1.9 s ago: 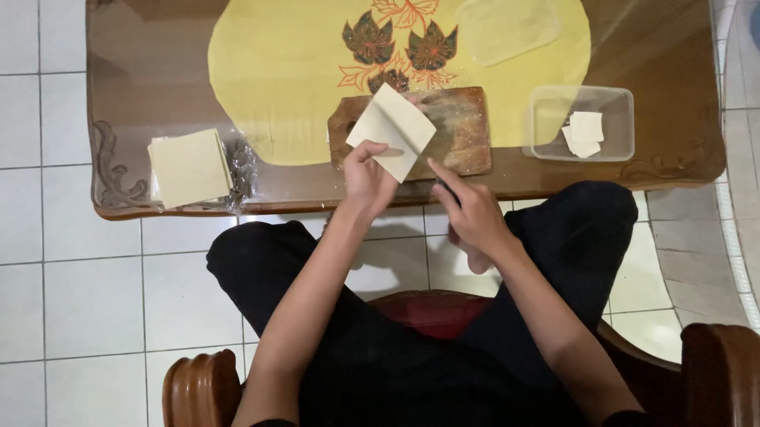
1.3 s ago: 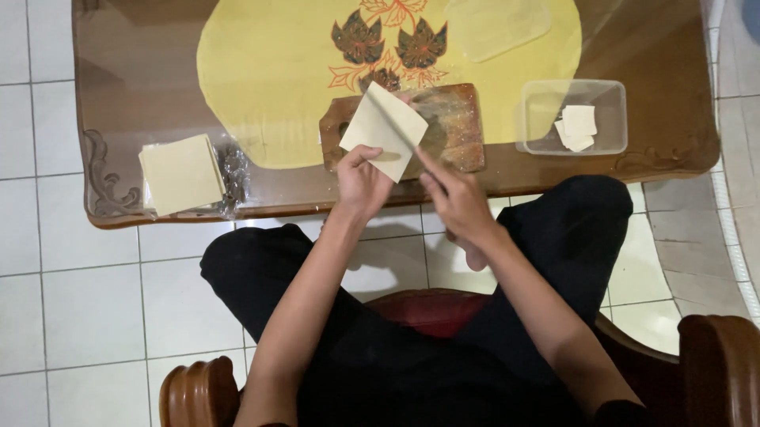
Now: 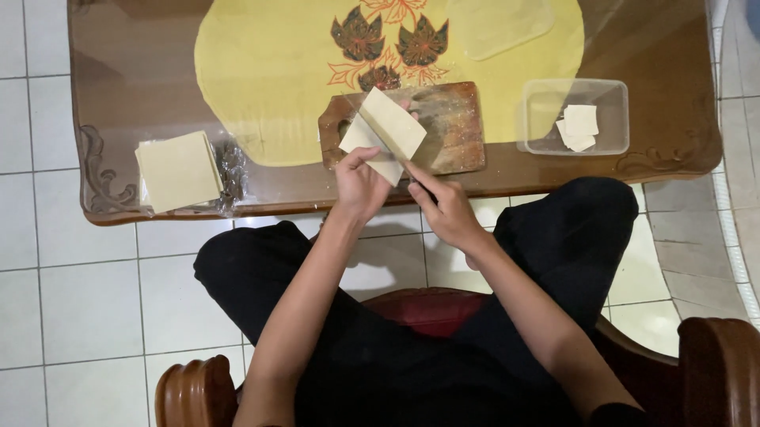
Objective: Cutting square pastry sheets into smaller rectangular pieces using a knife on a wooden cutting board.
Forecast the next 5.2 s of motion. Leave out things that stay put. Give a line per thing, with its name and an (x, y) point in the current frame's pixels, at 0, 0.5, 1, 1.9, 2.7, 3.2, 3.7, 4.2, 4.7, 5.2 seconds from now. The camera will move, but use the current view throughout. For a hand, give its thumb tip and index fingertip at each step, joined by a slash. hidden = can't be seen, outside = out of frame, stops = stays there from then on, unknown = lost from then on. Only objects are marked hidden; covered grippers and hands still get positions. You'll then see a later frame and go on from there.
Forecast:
kitchen knife with black handle: (398, 159) (409, 142) (416, 136) (430, 131) (388, 157) (403, 140) (419, 135) (457, 108) (434, 111) (427, 143)
thin stack of pale pastry sheets: (382, 134) (373, 134) (367, 132) (375, 131) (378, 134) (367, 129) (366, 127) (395, 137) (403, 136) (394, 130)
left hand: (381, 134)/(397, 105) (368, 138)/(379, 117) (362, 135)/(373, 115) (370, 138)/(380, 114) (378, 134)/(390, 111) (360, 128)/(370, 101) (355, 132)/(363, 106) (388, 139)/(397, 115) (376, 127)/(418, 126) (408, 158)/(411, 143)
right hand: (413, 187)/(405, 163) (424, 167)/(416, 150) (430, 165)/(422, 149) (445, 163)/(435, 140) (412, 186)/(399, 163) (423, 172)/(414, 155) (431, 165)/(425, 150) (429, 149)/(460, 112) (411, 159)/(439, 118) (445, 179)/(438, 154)

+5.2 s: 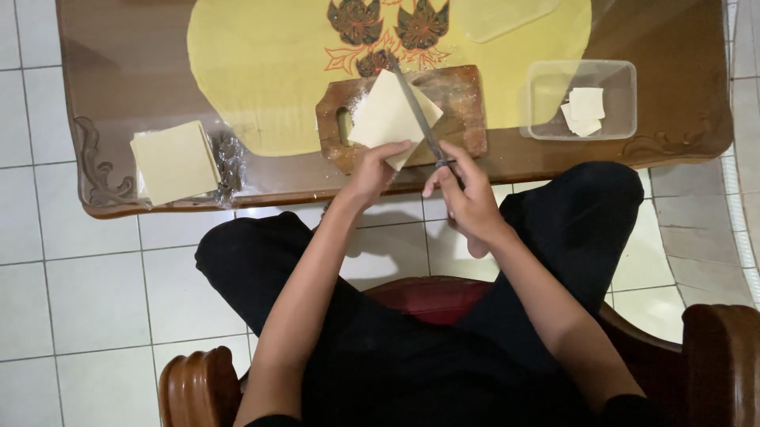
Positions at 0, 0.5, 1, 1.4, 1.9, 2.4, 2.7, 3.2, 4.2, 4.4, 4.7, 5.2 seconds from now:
kitchen knife with black handle: (426, 130) (428, 139) (417, 156) (411, 147) (438, 134) (450, 142) (411, 155) (420, 154) (454, 148) (494, 137) (482, 137) (444, 133)
thin stack of pale pastry sheets: (393, 119) (386, 121) (308, 100) (313, 102) (332, 100) (332, 97) (338, 98) (337, 100) (353, 74) (414, 95) (439, 120) (436, 121)
left hand: (407, 147)/(410, 132) (411, 142)/(406, 116) (300, 101)/(297, 93) (311, 97)/(291, 96) (323, 97)/(309, 94) (323, 97)/(311, 93) (329, 97)/(319, 94) (330, 97)/(320, 94) (343, 77)/(331, 69) (416, 93)/(398, 85) (434, 128)/(417, 76) (419, 159)/(420, 126)
right hand: (445, 168)/(438, 142) (441, 169)/(432, 146) (430, 182)/(423, 165) (423, 175)/(419, 147) (446, 161)/(446, 132) (457, 170)/(459, 140) (429, 182)/(420, 154) (430, 188)/(431, 157) (464, 177)/(462, 147) (500, 161)/(507, 130) (488, 164)/(493, 134) (450, 167)/(448, 136)

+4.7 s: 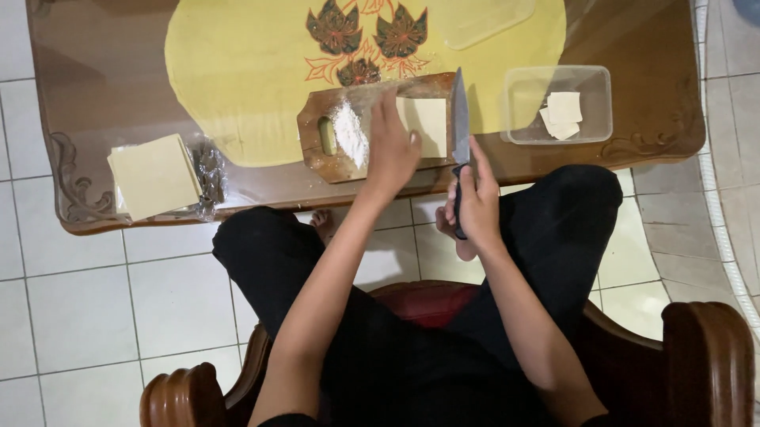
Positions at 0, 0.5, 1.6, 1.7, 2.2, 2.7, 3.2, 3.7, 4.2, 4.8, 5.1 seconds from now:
kitchen knife with black handle: (461, 142) (424, 139) stops
left hand: (413, 135)/(394, 84) (400, 165)/(400, 132) (407, 161)/(414, 127) (409, 162)/(414, 127) (409, 161)/(414, 123) (410, 163)/(414, 122) (414, 161)/(413, 122) (410, 163)/(412, 131) (411, 164)/(411, 130) (407, 160)/(412, 129) (407, 158)/(413, 129)
right hand: (468, 169)/(472, 139) (431, 173)/(428, 142) (425, 177)/(423, 147) (426, 177)/(425, 147) (427, 179)/(423, 149) (427, 177)/(423, 148) (427, 181)/(424, 152) (425, 168)/(422, 140) (425, 165)/(422, 138) (426, 174)/(423, 147) (427, 176)/(423, 148)

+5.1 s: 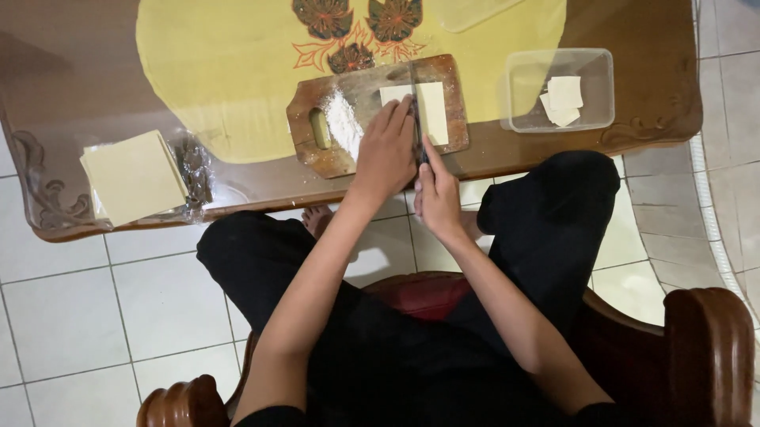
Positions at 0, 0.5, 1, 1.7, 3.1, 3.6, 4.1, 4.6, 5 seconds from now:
kitchen knife with black handle: (419, 130) (420, 143) (420, 149) (420, 149) (456, 143) (456, 142) (484, 122) (489, 116) (489, 117)
thin stack of pale pastry sheets: (414, 115) (414, 115) (414, 115) (414, 115) (414, 115) (417, 122) (436, 140) (431, 117) (434, 116)
left hand: (406, 149)/(411, 119) (406, 149)/(412, 119) (404, 148)/(413, 116) (404, 149)/(413, 115) (397, 115)/(398, 74) (387, 124)/(388, 102) (441, 135)/(443, 127) (427, 100)/(439, 87) (430, 105)/(442, 76)
right hand: (427, 167)/(422, 138) (429, 183)/(425, 152) (430, 194)/(427, 164) (430, 196)/(426, 165) (461, 183)/(463, 151) (463, 181)/(462, 149) (496, 144)/(486, 118) (501, 138)/(492, 112) (496, 138)/(491, 109)

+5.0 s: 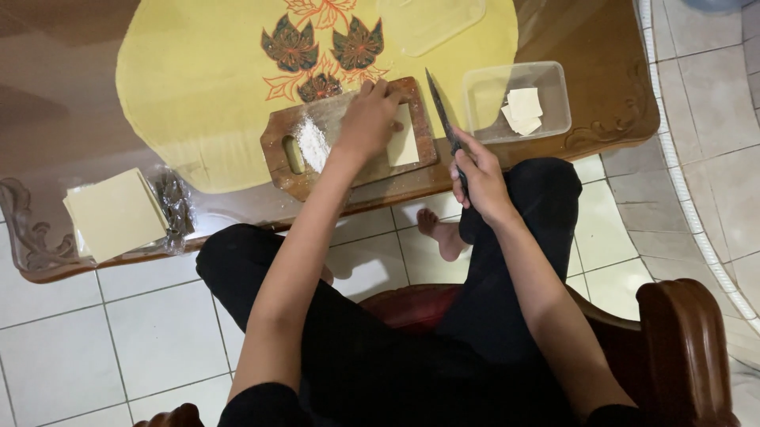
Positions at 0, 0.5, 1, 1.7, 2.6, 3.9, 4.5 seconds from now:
kitchen knife with black handle: (450, 133) (447, 134) (446, 134) (432, 137) (416, 159) (384, 168) (380, 165)
thin stack of pale pastry sheets: (401, 135) (403, 140) (402, 142) (380, 143) (371, 148) stops
left hand: (397, 125)/(405, 97) (399, 133)/(390, 105) (401, 136)/(395, 104) (366, 158)/(356, 122) (364, 175)/(352, 143) (364, 190)/(371, 168) (368, 195)/(373, 168)
right hand: (458, 152)/(453, 124) (455, 153)/(449, 125) (454, 153)/(448, 127) (445, 162)/(436, 137) (434, 190)/(422, 166) (400, 202)/(387, 175) (395, 203)/(382, 178)

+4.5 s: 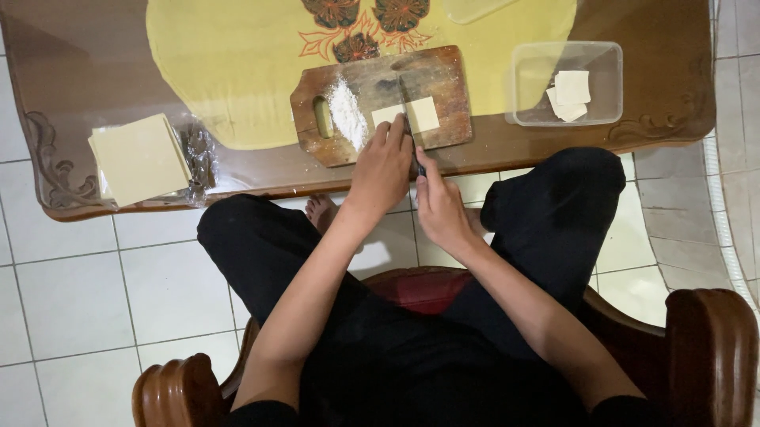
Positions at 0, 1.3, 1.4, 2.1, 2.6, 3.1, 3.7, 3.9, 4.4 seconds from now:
kitchen knife with black handle: (413, 138) (410, 127) (410, 126) (465, 134) (451, 138) (450, 134) stops
thin stack of pale pastry sheets: (406, 117) (406, 117) (406, 117) (406, 117) (413, 118) (408, 113) (425, 111) stops
left hand: (396, 169)/(404, 141) (392, 172)/(409, 138) (392, 175)/(408, 138) (396, 145)/(396, 109) (398, 145)/(396, 105) (395, 127)/(403, 93) (427, 139)/(425, 86) (418, 135)/(426, 90) (420, 136)/(428, 86)
right hand: (424, 179)/(413, 151) (419, 164)/(410, 142) (419, 161)/(409, 138) (472, 171)/(467, 144) (461, 173)/(452, 146) (460, 169)/(454, 141) stops

